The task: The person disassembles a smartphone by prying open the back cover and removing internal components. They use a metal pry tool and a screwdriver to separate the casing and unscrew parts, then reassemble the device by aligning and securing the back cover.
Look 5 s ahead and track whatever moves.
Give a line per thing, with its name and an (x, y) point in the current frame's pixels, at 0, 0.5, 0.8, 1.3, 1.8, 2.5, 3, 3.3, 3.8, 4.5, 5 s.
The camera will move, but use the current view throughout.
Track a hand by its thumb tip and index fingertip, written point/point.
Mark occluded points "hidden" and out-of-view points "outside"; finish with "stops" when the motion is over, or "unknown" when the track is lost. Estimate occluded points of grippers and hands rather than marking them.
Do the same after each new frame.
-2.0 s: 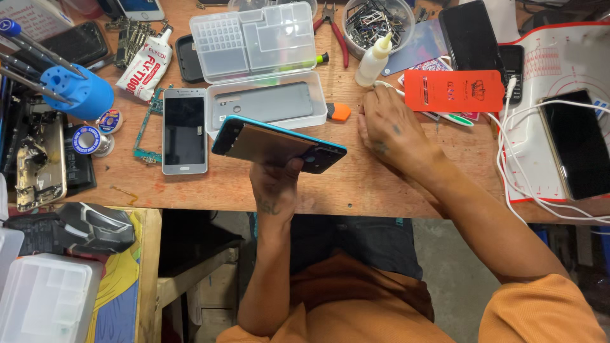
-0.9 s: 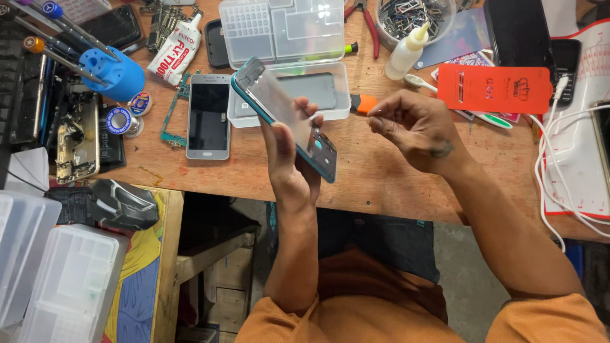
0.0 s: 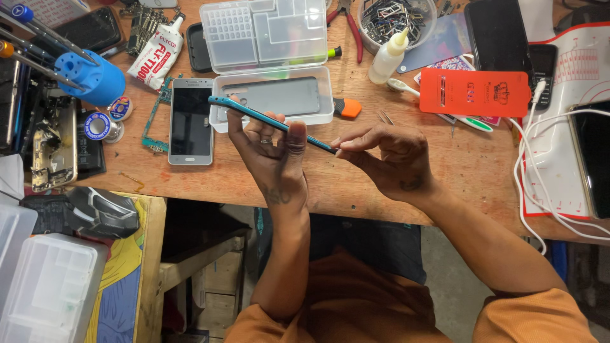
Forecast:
teal smartphone without back cover: (274, 124) (267, 122) (265, 120) (248, 122) (259, 117) (272, 112) (266, 115) (261, 111) (224, 132) (256, 156) (338, 171)
SIM card tray: hidden hidden hidden hidden hidden (326, 152) (324, 156) (324, 152) (312, 98) (297, 77) (297, 77)
left hand: (301, 125)/(240, 101) (314, 127)/(229, 104) (315, 125)/(227, 102) (289, 117)/(204, 111) (306, 115)/(222, 101) (321, 113)/(233, 93) (313, 113)/(228, 92) (307, 111)/(223, 92) (240, 130)/(181, 104) (228, 168)/(244, 114) (243, 176)/(304, 171)
right hand: (344, 157)/(344, 150) (335, 154)/(339, 147) (334, 152)/(336, 147) (341, 147)/(340, 136) (326, 154)/(328, 142) (334, 160)/(323, 142) (329, 162)/(313, 151) (336, 156)/(319, 149) (319, 103)/(321, 98) (334, 165)/(322, 140) (373, 129)/(371, 105)

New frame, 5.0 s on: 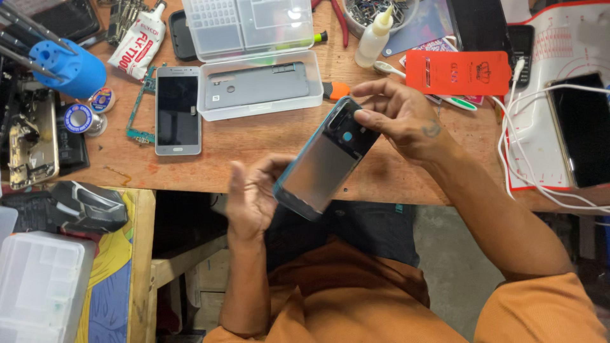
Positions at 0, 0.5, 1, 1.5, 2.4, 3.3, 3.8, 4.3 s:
teal smartphone without back cover: (328, 158) (315, 162) (320, 162) (296, 148) (296, 168) (330, 154) (334, 151) (346, 161)
metal tweezers: (382, 126) (382, 126) (381, 118) (381, 110) (367, 148) (395, 139) (410, 149) (400, 157)
left hand: (233, 164)/(294, 159) (315, 154)/(321, 146) (317, 155)/(324, 142) (301, 152)/(293, 133) (300, 171)/(272, 156) (324, 189)/(296, 135) (326, 187)/(308, 129) (357, 203)/(324, 140)
right hand: (361, 116)/(358, 93) (386, 92)/(385, 82) (368, 114)/(372, 109) (386, 117)/(398, 113) (357, 163)/(349, 139) (387, 145)/(381, 122) (407, 154)/(407, 145) (390, 170)/(392, 143)

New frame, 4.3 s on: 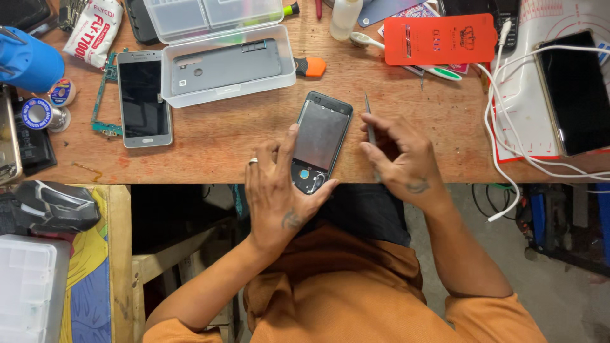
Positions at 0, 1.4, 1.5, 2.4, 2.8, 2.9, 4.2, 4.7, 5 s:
metal tweezers: (372, 133) (358, 122) (359, 122) (353, 109) (357, 105) (363, 106) (361, 116) (362, 116) (353, 105)
left hand: (336, 185)/(293, 122) (343, 150)/(327, 109) (343, 150)/(328, 109) (341, 148)/(329, 111) (335, 155)/(326, 121) (331, 157)/(323, 124) (341, 140)/(333, 98) stops
right hand: (368, 148)/(368, 119) (351, 123)/(347, 109) (351, 124)/(347, 109) (344, 108)/(340, 100) (349, 105)/(346, 93) (356, 108)/(354, 93) (356, 118)/(353, 103) (354, 116)/(352, 104) (354, 111)/(349, 99)

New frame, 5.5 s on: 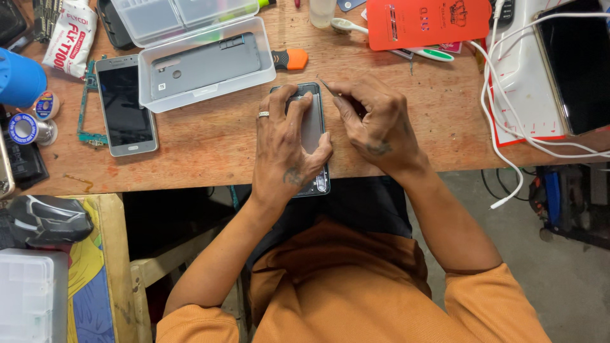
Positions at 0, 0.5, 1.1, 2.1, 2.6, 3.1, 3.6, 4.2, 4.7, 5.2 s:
teal smartphone without back cover: (301, 140) (301, 139) (300, 139) (298, 140) (287, 139) (286, 143) (282, 143) stops
metal tweezers: (347, 100) (340, 104) (330, 100) (340, 98) (343, 104) (336, 97) (337, 92) (331, 98) (328, 96) (328, 92)
left hand: (327, 138)/(309, 98) (326, 138)/(310, 99) (324, 138)/(309, 96) (325, 140)/(309, 99) (310, 143)/(303, 104) (310, 145)/(304, 107) (306, 146)/(301, 107) stops

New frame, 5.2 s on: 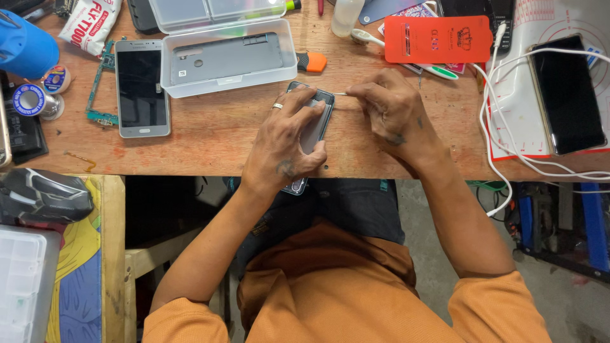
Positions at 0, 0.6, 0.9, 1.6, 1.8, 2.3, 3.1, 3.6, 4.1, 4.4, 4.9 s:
metal tweezers: (349, 94) (348, 97) (348, 97) (351, 97) (353, 101) (351, 97) (345, 102) (345, 97) (345, 102) (342, 100) (369, 94)
right hand: (358, 97)/(350, 90) (356, 101)/(347, 93) (362, 104)/(345, 95) (354, 99)/(351, 89) (352, 108)/(351, 97) (354, 100)/(351, 91) (349, 108)/(344, 100) (352, 103)/(345, 92) (347, 106)/(344, 97) (349, 104)/(342, 98) (344, 102)/(343, 99)

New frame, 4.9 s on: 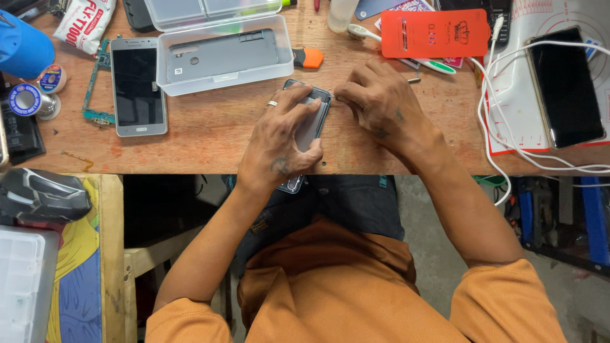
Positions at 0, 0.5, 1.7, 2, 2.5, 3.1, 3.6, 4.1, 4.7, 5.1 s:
teal smartphone without back cover: (295, 135) (295, 136) (295, 136) (294, 135) (294, 137) (293, 137) (292, 134) (299, 123) (303, 121) (308, 123)
metal tweezers: (367, 90) (349, 88) (343, 97) (360, 99) (363, 95) (360, 93) (357, 99) (398, 106) (361, 132) hidden
left hand: (318, 141)/(320, 103) (318, 142)/(318, 103) (325, 142)/(313, 106) (323, 141)/(314, 106) (322, 141)/(314, 107) (320, 144)/(314, 110) (315, 157)/(294, 109) (307, 156)/(324, 130) (318, 137)/(306, 107) (313, 141)/(301, 119)
right hand: (342, 98)/(341, 95) (347, 91)/(343, 80) (345, 104)/(338, 95) (342, 100)/(340, 95) (340, 102)/(332, 96) (341, 94)/(342, 88) (344, 103)/(343, 95) (387, 102)/(391, 109) (342, 139)/(338, 114) (352, 139)/(345, 110)

